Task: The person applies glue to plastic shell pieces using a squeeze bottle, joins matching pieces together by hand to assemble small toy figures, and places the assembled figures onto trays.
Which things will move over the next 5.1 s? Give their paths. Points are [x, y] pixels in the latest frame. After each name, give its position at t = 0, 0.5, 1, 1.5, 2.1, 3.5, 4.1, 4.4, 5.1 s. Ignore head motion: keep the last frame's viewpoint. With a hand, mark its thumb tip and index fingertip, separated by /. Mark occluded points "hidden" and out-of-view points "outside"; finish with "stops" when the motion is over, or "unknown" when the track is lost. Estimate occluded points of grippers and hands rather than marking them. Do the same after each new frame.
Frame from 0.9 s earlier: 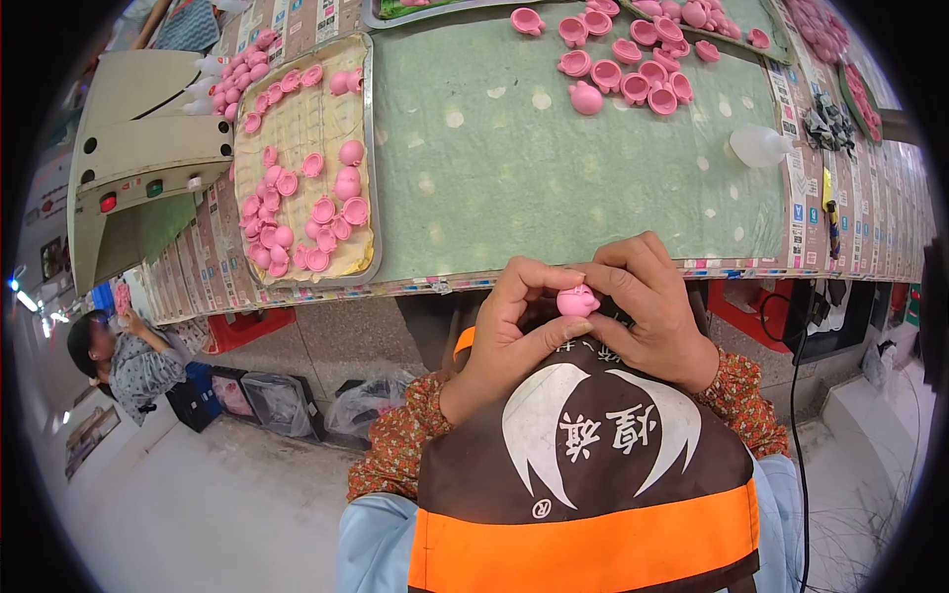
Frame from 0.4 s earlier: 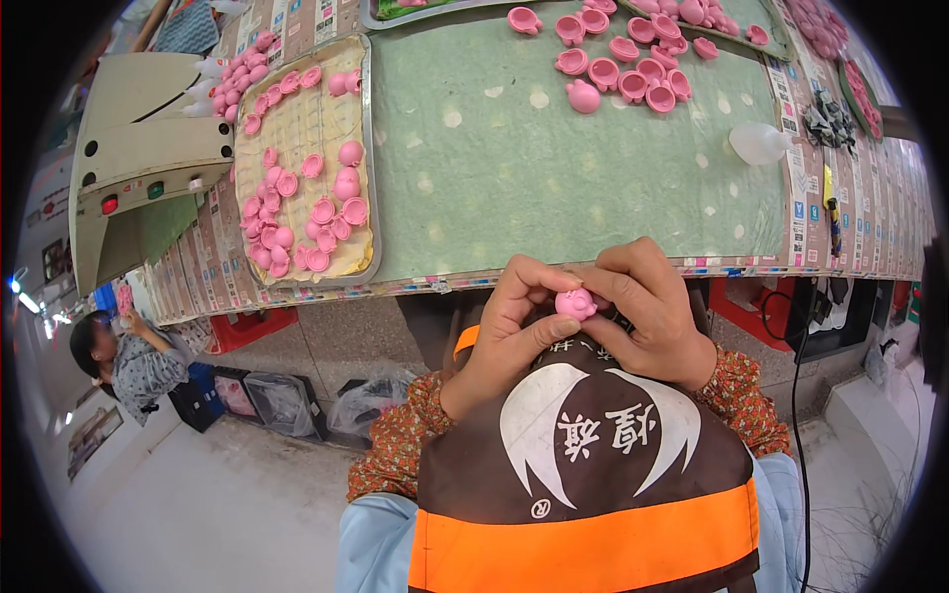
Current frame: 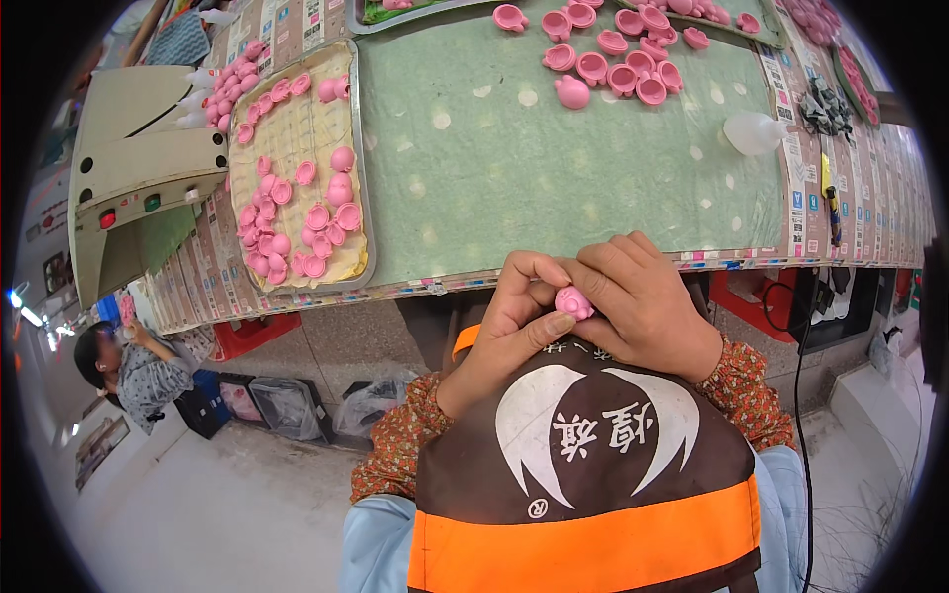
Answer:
pink round toy figure: [572, 302] [575, 303] [571, 295] [567, 288] [564, 288] [566, 292] [395, 36] outside outside
left hand: [568, 317]/[561, 278] [567, 317]/[555, 286] [564, 307]/[556, 273] [561, 301]/[562, 268] [559, 298]/[559, 268] [572, 316]/[569, 266] [418, 48]/[399, 31] [421, 5]/outside [331, 95]/[327, 77]
right hand: [578, 324]/[566, 268] [583, 320]/[571, 271] [575, 312]/[571, 262] [576, 303]/[575, 255] [576, 305]/[572, 259] [584, 294]/[574, 230] [647, 248]/[648, 199] [713, 230]/[715, 189] [765, 156]/[791, 127]

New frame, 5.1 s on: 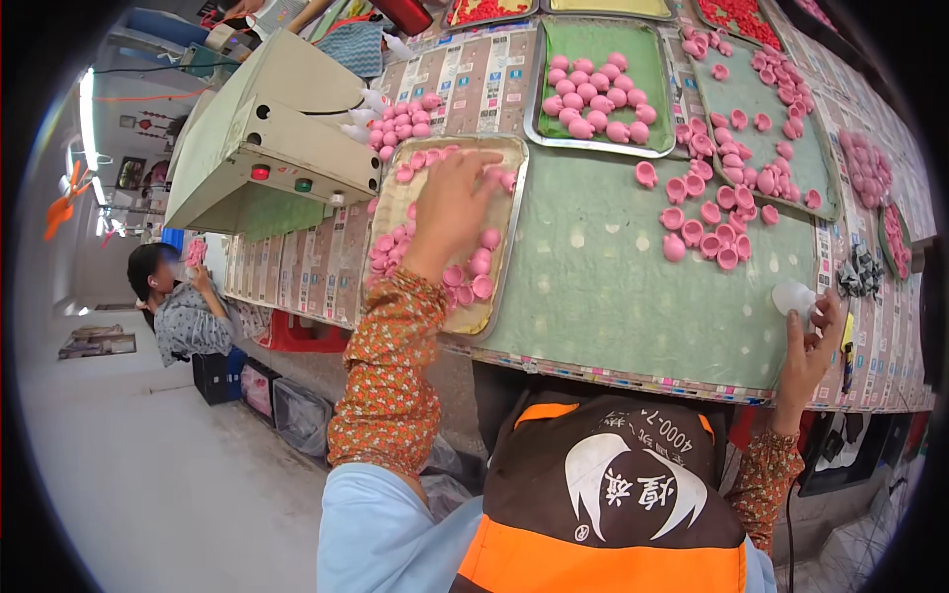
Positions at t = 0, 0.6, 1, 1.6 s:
translucent glue squeeze bottle: [793, 298] [795, 293] [803, 312] [714, 347]
pink plastic shell piece: [509, 181] [509, 181] [505, 200] [669, 358]
left hand: [492, 179]/[492, 162] [504, 186]/[509, 161] [510, 207]/[502, 195] [658, 370]/[667, 350]
right hand: [799, 315]/[824, 291] [784, 303]/[802, 288] [787, 315]/[803, 302] [681, 356]/[704, 326]

